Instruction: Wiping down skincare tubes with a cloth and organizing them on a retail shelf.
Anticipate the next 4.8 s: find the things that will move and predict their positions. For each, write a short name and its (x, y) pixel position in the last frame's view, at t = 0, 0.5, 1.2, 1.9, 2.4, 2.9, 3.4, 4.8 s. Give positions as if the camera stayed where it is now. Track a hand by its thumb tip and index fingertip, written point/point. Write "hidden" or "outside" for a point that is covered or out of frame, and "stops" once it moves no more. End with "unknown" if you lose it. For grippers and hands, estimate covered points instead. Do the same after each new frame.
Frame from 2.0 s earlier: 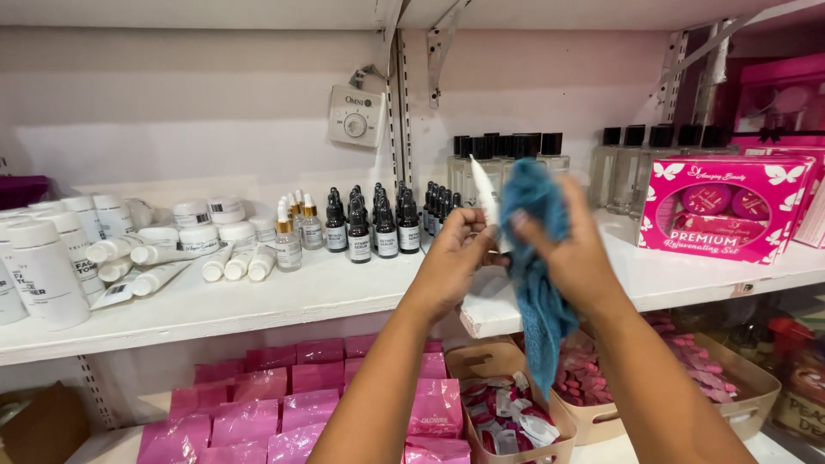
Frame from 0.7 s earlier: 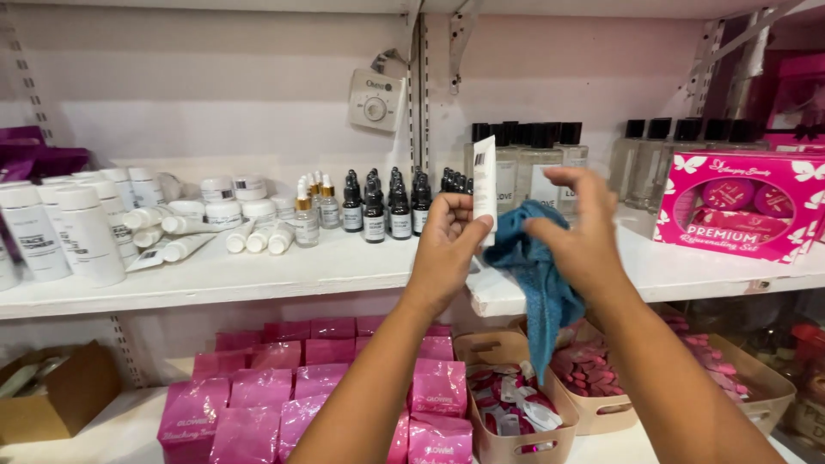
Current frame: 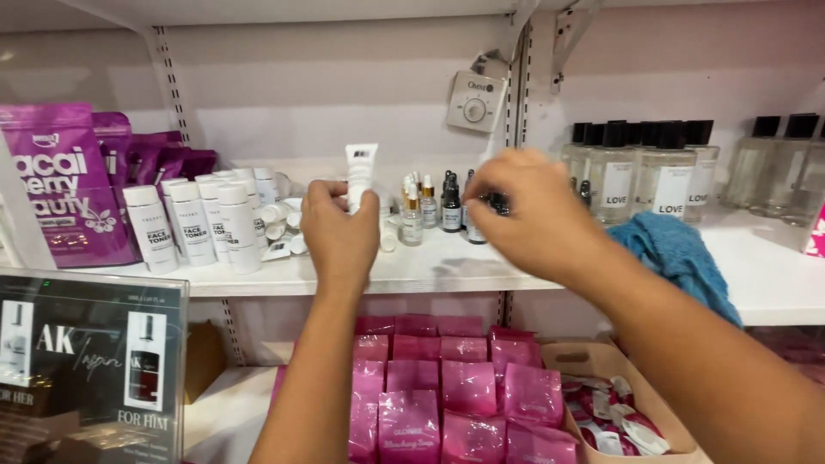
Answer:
left hand: (366, 194)/(346, 194) (340, 217)/(316, 207) (323, 230)/(322, 220) (275, 213)/(290, 204) (264, 192)/(273, 174) (288, 199)/(294, 183) (294, 199)/(293, 183) (308, 185)/(303, 175)
right hand: (475, 209)/(476, 203) (371, 228)/(344, 218) (334, 226)/(321, 218) (313, 241)/(308, 230) (300, 240)/(270, 203) (300, 243)/(290, 217) (287, 242)/(280, 222) (359, 212)/(354, 201)

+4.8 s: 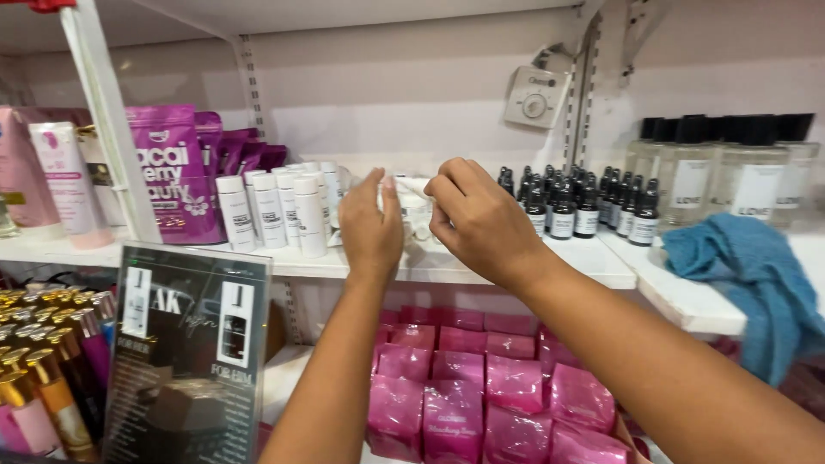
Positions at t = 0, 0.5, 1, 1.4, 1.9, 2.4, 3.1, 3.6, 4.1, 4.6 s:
blue cloth: (750, 271) (750, 271) (709, 300) (728, 267) (681, 228) (724, 264) (733, 261) (709, 261) (694, 279) (688, 287)
white skincare tube: (412, 187) (626, 155) (679, 172) (688, 193) (691, 211) (694, 229) (692, 237) (679, 205) (666, 172) (619, 184)
left hand: (388, 181)/(381, 172) (594, 179)/(598, 170) (671, 199)/(674, 190) (684, 223)/(689, 216) (671, 229)/(680, 191) (689, 249)/(704, 217) (692, 243)/(704, 218) (684, 242)/(690, 217) (667, 225)/(664, 202) (644, 208)/(629, 198)
right hand: (438, 208)/(436, 197) (594, 236)/(586, 216) (690, 276)/(704, 228) (751, 239)/(772, 202) (667, 242)/(679, 191) (720, 174)/(755, 150) (747, 180)/(790, 154) (714, 195)/(733, 168) (682, 214)/(682, 196) (666, 230)/(676, 206)

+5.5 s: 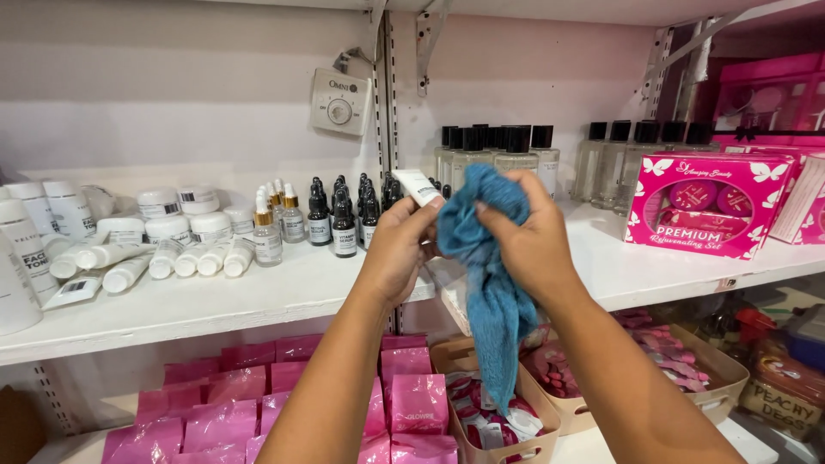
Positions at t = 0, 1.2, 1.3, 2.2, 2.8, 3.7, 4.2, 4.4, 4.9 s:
blue cloth: (490, 268) (475, 276) (482, 271) (514, 251) stops
white skincare tube: (420, 191) (471, 177) (468, 179) (438, 193) (171, 172) hidden hidden hidden hidden
left hand: (436, 199)/(447, 208) (434, 199)/(459, 199) (437, 201)/(457, 219) (418, 193)/(434, 196) (167, 180)/(170, 186) (190, 232)/(184, 215) (188, 239)/(175, 234) (184, 223)/(176, 234) (165, 218)/(171, 233)
right hand: (472, 211)/(481, 196) (444, 234)/(453, 209) (460, 213)/(471, 193) (501, 190)/(516, 180) (250, 233)/(250, 220) (192, 215)/(185, 207) (192, 221)/(183, 221) (191, 214)/(184, 218) (193, 230)/(187, 229)

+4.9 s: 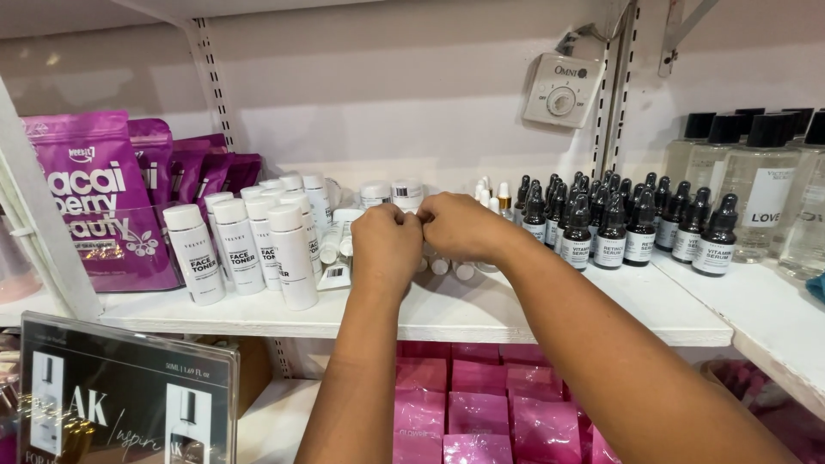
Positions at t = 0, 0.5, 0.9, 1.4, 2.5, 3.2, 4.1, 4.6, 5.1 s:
white skincare tube: hidden hidden hidden hidden (399, 157) (438, 174) (438, 175) (438, 174) (457, 204)
left hand: (409, 216)/(409, 230) (397, 198)/(398, 202) (360, 179)/(373, 187) (281, 182)/(346, 171) (376, 217)/(379, 208) (395, 251)/(377, 231) (405, 245)/(386, 233) (399, 230)/(389, 222) (402, 196)/(430, 213)
right hand: (430, 229)/(419, 226) (422, 230)/(421, 225) (400, 226)/(390, 211) (366, 245)/(346, 224) (396, 166)/(401, 147) (431, 181)/(439, 163) (434, 181)/(439, 164) (435, 182)/(438, 159) (471, 237)/(444, 201)

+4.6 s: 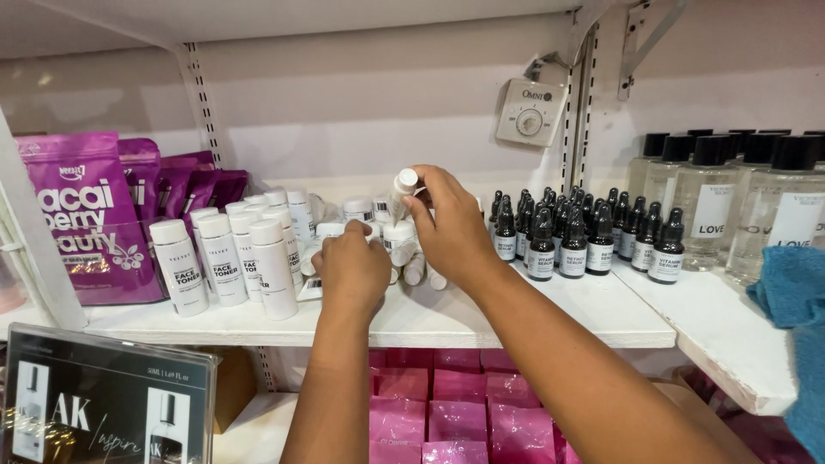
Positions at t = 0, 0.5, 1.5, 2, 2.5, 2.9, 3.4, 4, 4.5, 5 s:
blue cloth: (794, 294) (794, 294) (783, 335) outside (800, 329) outside outside outside outside outside
white skincare tube: (404, 192) (412, 217) (711, 236) (740, 220) (728, 202) (723, 221) (717, 243) (700, 240) (719, 253) (709, 252)
left hand: (376, 243)/(368, 235) (375, 211)/(401, 227) (697, 250)/(714, 248) (704, 265)/(731, 249) (712, 254)/(726, 232) (718, 262)/(723, 230) (726, 265)/(730, 263) (715, 264)/(709, 234) (678, 208)/(746, 242) (659, 206)/(737, 231)
right hand: (406, 198)/(409, 177) (435, 248)/(409, 216) (759, 306)/(753, 273) (791, 322)/(792, 282) (748, 287)/(745, 254) (748, 276)/(749, 244) (769, 270)/(786, 240) (755, 289)/(761, 250) (776, 260)/(771, 229) (751, 274)/(742, 250)

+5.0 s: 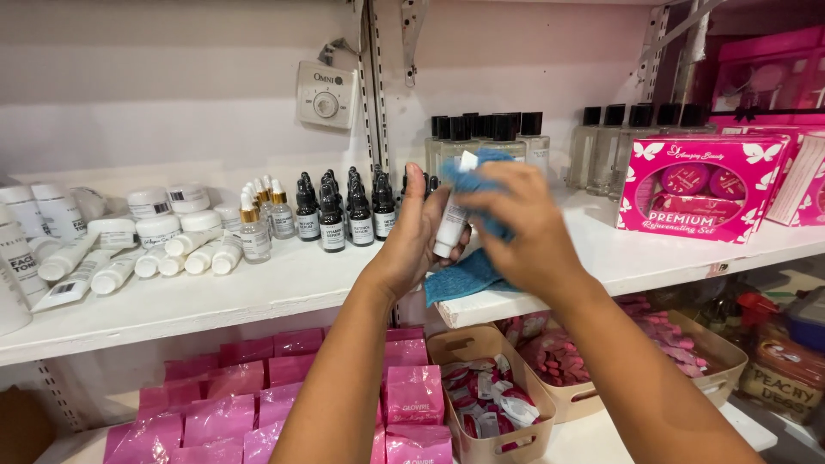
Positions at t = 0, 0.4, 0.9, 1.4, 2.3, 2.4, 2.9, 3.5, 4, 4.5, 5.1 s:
blue cloth: (482, 232) (467, 248) (472, 225) (520, 216) (518, 224) (517, 231) (491, 260) stops
white skincare tube: (455, 206) (449, 187) (432, 176) (449, 186) (478, 204) (473, 198) (408, 177) (104, 199) (99, 198) hidden hidden
left hand: (407, 168)/(478, 188) (406, 167)/(464, 172) (441, 198)/(452, 185) (454, 195)/(463, 181) (475, 219)/(481, 180) (470, 209)/(472, 180) (408, 198)/(401, 183) (108, 201)/(79, 178) (111, 203)/(97, 201) (114, 218)/(137, 229) (122, 219)/(146, 240)
right hand: (477, 219)/(463, 199) (475, 251)/(456, 244) (462, 250)/(457, 208) (505, 209)/(512, 177) (522, 190)/(524, 157) (521, 202)/(527, 163) (507, 188)/(514, 167) (219, 235)/(200, 218) (131, 249)/(109, 212) (130, 231)/(130, 222) (146, 247)/(144, 235)

